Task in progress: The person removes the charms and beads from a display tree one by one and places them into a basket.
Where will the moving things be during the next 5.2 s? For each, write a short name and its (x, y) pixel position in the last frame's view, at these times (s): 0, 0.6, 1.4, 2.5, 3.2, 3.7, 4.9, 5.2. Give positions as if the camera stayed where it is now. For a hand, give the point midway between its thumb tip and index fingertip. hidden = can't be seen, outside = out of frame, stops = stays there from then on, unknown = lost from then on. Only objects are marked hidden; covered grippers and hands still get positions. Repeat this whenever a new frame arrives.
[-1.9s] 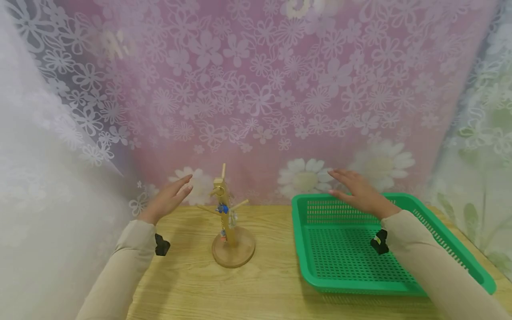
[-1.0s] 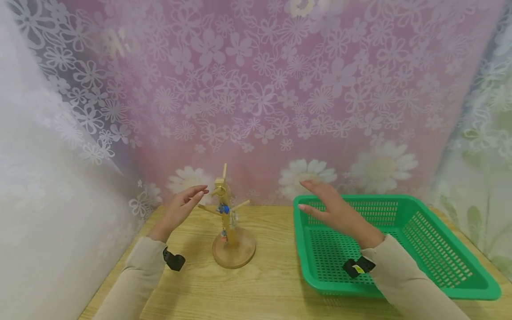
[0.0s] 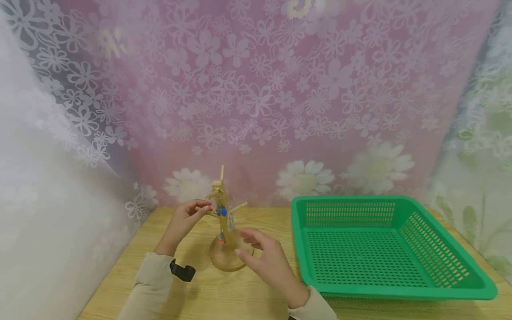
clear beaded bracelet: (231, 221) (231, 221) (231, 221) (229, 218) (232, 211) (241, 203) (298, 211) (314, 211)
right hand: (242, 239) (238, 235) (233, 228) (228, 224) (233, 213) (244, 205) (300, 206) (318, 207)

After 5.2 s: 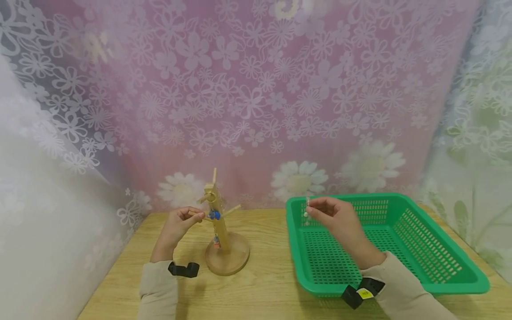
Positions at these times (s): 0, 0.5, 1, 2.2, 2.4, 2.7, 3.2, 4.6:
clear beaded bracelet: (307, 212) (328, 205) (328, 210) (323, 255) stops
right hand: (312, 207) (333, 199) (336, 204) (336, 219) (332, 215) (321, 213) (299, 214) (239, 237)

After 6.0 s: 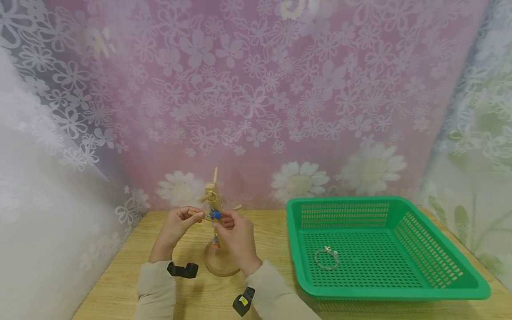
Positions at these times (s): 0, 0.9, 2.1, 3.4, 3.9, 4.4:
dark blue charm keychain: (215, 214) (217, 214) (213, 212) (255, 213) (292, 205) (316, 205)
right hand: (221, 217) (224, 217) (220, 216) (259, 218) (298, 211) (322, 209)

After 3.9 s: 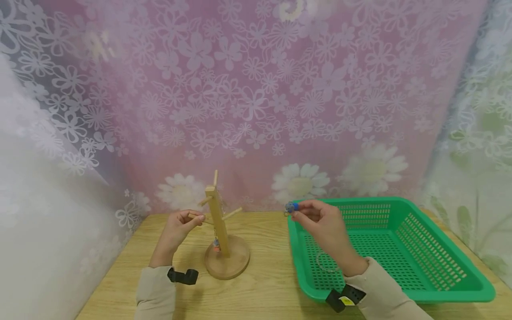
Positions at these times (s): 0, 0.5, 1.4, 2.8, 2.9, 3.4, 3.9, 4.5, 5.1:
dark blue charm keychain: (292, 207) (316, 207) (332, 210) (329, 242) (329, 241) (331, 239) (333, 237) (330, 252) (330, 252)
left hand: (210, 217) (211, 218) (214, 222) (212, 179) (214, 177) (224, 173) (226, 176) (217, 175) (213, 177)
right hand: (297, 213) (322, 211) (340, 211) (336, 237) (336, 237) (338, 234) (339, 232) (337, 232) (312, 227)

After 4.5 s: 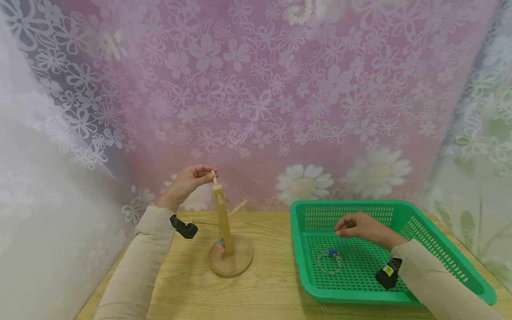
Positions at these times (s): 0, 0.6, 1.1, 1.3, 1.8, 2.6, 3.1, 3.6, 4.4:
wooden display tree: (225, 231) (227, 231) (228, 231) (228, 231) (233, 230) (240, 234) (244, 234) stops
light blue and pink charm keychain: (222, 246) (222, 246) (222, 246) (222, 246) (222, 246) (222, 246) (243, 253) (241, 254) (248, 253)
left hand: (223, 174) (218, 175) (213, 178) (211, 179) (212, 182) (222, 191) (231, 195) stops
right hand: (340, 232) (315, 227) (285, 238) (272, 245) (247, 264) (251, 253) (253, 255) (251, 256) (255, 252)

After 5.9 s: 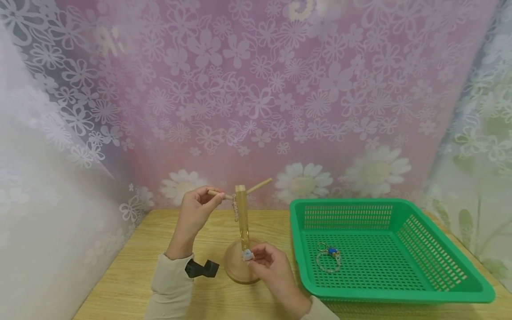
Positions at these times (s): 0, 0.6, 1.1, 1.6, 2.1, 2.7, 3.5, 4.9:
light blue and pink charm keychain: (248, 255) (255, 254) (262, 249) (270, 246) (286, 248) (319, 241) (338, 218) (333, 221)
right hand: (252, 257) (259, 255) (266, 250) (273, 248) (290, 249) (324, 243) (344, 223) (340, 222)

